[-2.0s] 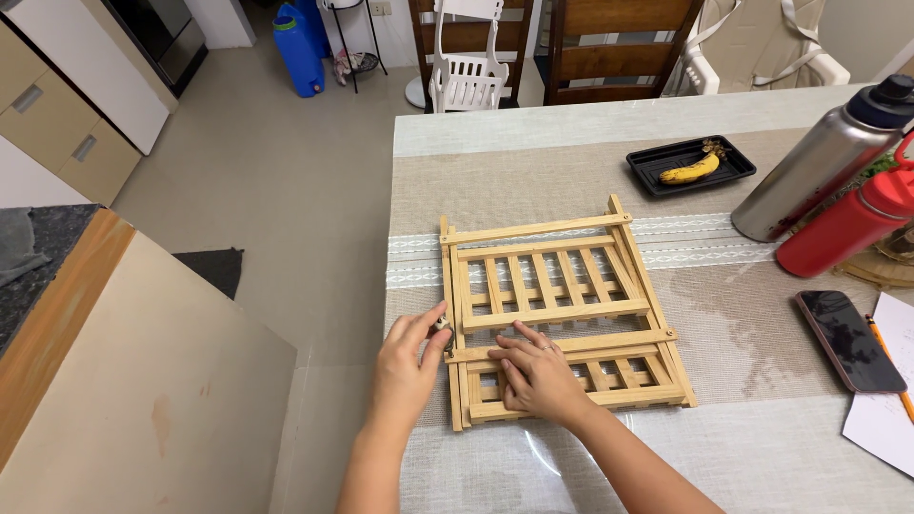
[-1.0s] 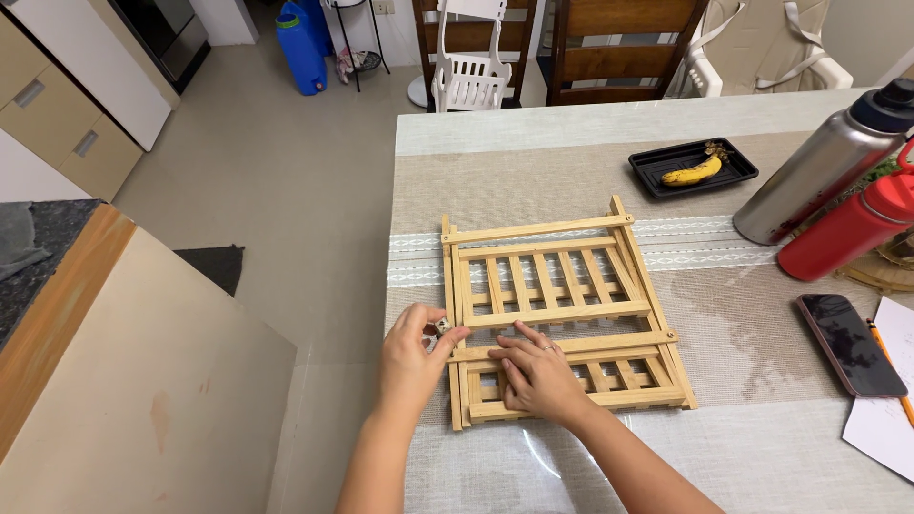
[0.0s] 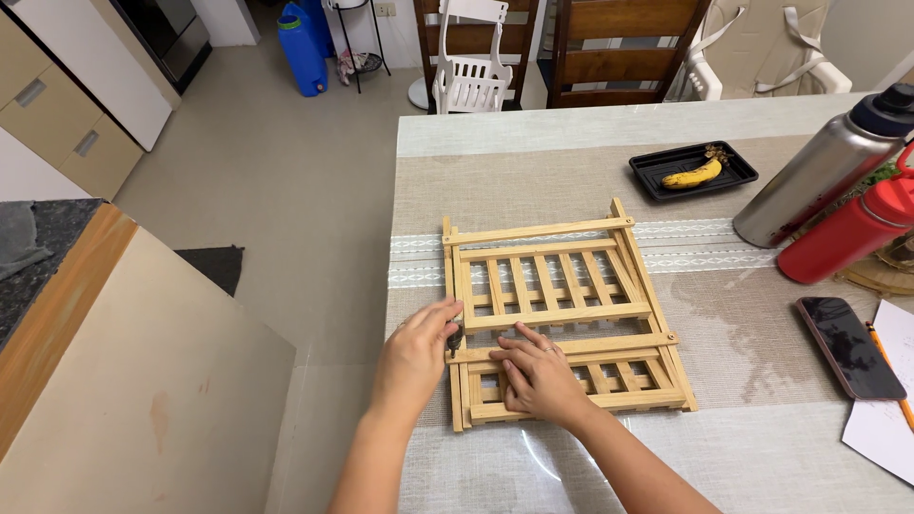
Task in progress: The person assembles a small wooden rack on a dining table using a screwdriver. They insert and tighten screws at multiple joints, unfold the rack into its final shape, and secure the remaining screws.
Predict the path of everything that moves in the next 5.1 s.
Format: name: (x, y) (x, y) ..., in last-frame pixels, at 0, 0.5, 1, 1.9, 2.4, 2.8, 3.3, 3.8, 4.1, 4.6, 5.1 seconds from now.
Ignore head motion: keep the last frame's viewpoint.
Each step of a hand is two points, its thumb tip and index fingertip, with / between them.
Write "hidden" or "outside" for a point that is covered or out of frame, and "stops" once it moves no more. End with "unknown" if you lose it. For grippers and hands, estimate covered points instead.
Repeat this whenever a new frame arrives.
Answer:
left hand: (455, 324)/(457, 307) (465, 326)/(448, 315) (464, 327)/(440, 316) (453, 332)/(449, 311) (457, 329)/(446, 311) (463, 334)/(448, 317) (465, 331)/(447, 327) (464, 330)/(442, 326) (455, 328)/(446, 307) (454, 330)/(445, 315) (467, 335)/(446, 326)
right hand: (512, 370)/(497, 359) (483, 361)/(478, 333) (464, 346)/(453, 314) (456, 340)/(450, 316) (455, 338)/(454, 300) (454, 344)/(455, 311) (454, 338)/(453, 312) (453, 343)/(446, 314) (455, 337)/(447, 306) (458, 342)/(446, 307) (449, 349)/(442, 301)

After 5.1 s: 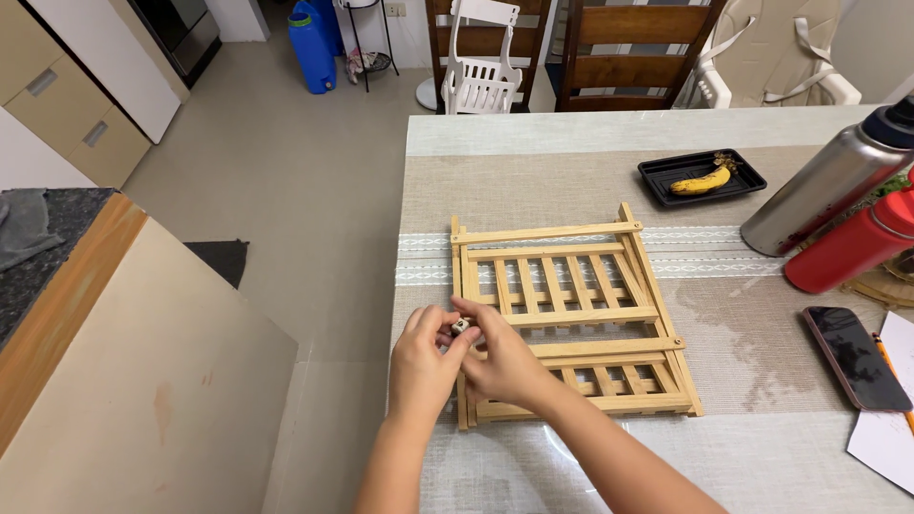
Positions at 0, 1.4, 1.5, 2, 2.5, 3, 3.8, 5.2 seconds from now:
left hand: (477, 332)/(456, 323) (474, 331)/(455, 317) (472, 329)/(449, 320) (480, 329)/(458, 321) (473, 326)/(464, 314) (472, 327)/(472, 305) (470, 325)/(458, 306) (479, 327)/(467, 310)
right hand: (458, 346)/(453, 298) (463, 344)/(455, 319) (465, 349)/(456, 320) (456, 343)/(455, 302) (469, 350)/(462, 328) (469, 344)/(462, 312) (467, 338)/(460, 309) (470, 346)/(467, 328)

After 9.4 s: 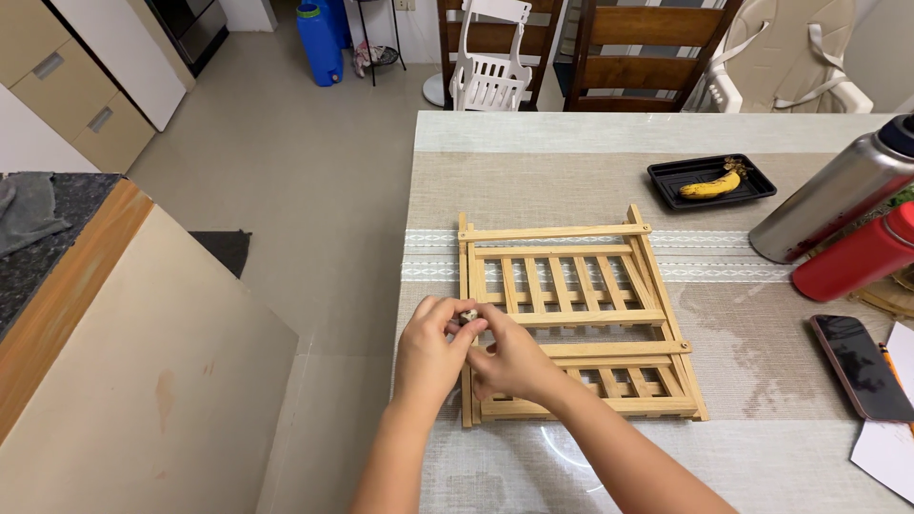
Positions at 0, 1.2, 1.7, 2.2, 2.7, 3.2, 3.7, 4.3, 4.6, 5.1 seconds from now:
small black screwdriver with silver cap: (468, 317) (467, 336) (465, 333) (507, 311) (523, 356) (524, 359) (523, 359) (522, 358) (528, 356) (517, 316)
left hand: (483, 323)/(475, 307) (467, 354)/(460, 344) (470, 356)/(460, 350) (471, 358)/(465, 348) (469, 355)/(461, 358) (476, 352)/(463, 349) (476, 352)/(468, 354) (469, 354)/(472, 343) stops
right hand: (469, 346)/(465, 319) (468, 346)/(456, 326) (460, 340)/(455, 311) (518, 296)/(518, 276) (540, 331)/(539, 317) (535, 336)/(531, 323) (535, 333)/(531, 321) (536, 331)/(532, 319) (543, 327)/(538, 315) (536, 296)/(533, 278)

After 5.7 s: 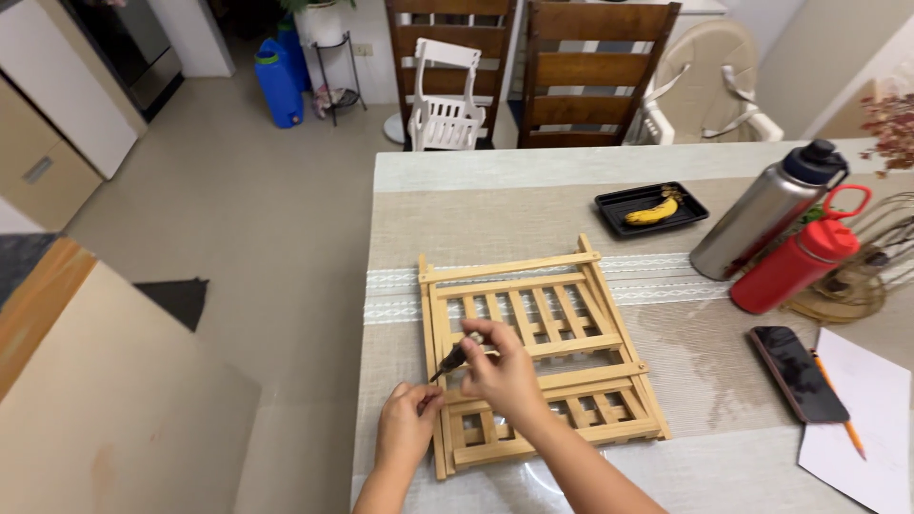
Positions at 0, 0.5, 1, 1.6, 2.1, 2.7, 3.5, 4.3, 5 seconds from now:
small black screwdriver with silver cap: (456, 357) (445, 359) (444, 371) (434, 379) (430, 378) (436, 381) (435, 377) (428, 388) (441, 385)
right hand: (463, 343)/(463, 327) (449, 350)/(447, 329) (442, 358)/(438, 340) (424, 385)/(420, 367) (429, 378)/(421, 360) (431, 373)/(433, 369) (435, 372)/(424, 360) (418, 384)/(414, 369) (432, 393)/(415, 355)

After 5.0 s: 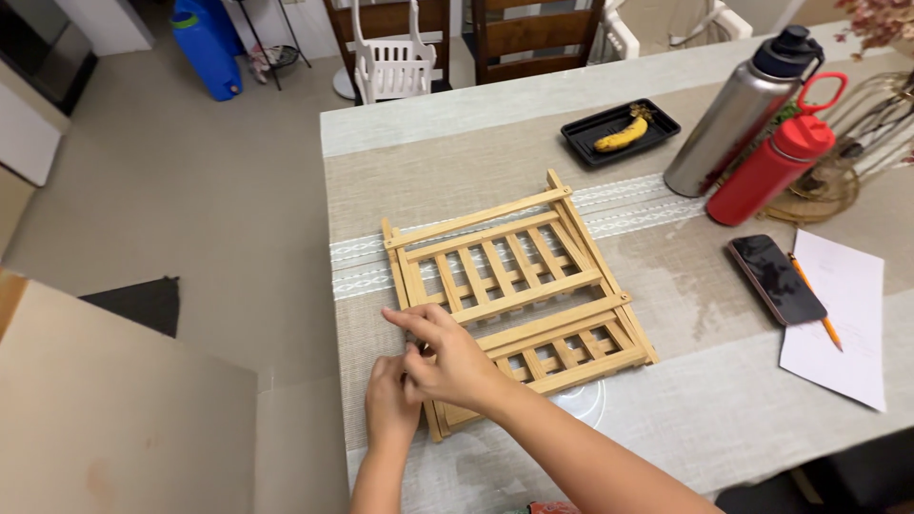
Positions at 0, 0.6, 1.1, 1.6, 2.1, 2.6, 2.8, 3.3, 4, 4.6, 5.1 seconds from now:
small black screwdriver with silver cap: (417, 343) (413, 345) (409, 347) (398, 356) (414, 344) (411, 341) (412, 344) (413, 352) (410, 353) (427, 345) (428, 341)
right hand: (409, 352)/(386, 317) (402, 342)/(387, 317) (407, 345)/(392, 327) (399, 354)/(399, 339) (411, 351)/(396, 340) (408, 348)/(394, 324) (405, 370)/(383, 350) (408, 368)/(393, 344) (406, 359)/(397, 341) (424, 347)/(416, 330) (437, 350)/(413, 327)

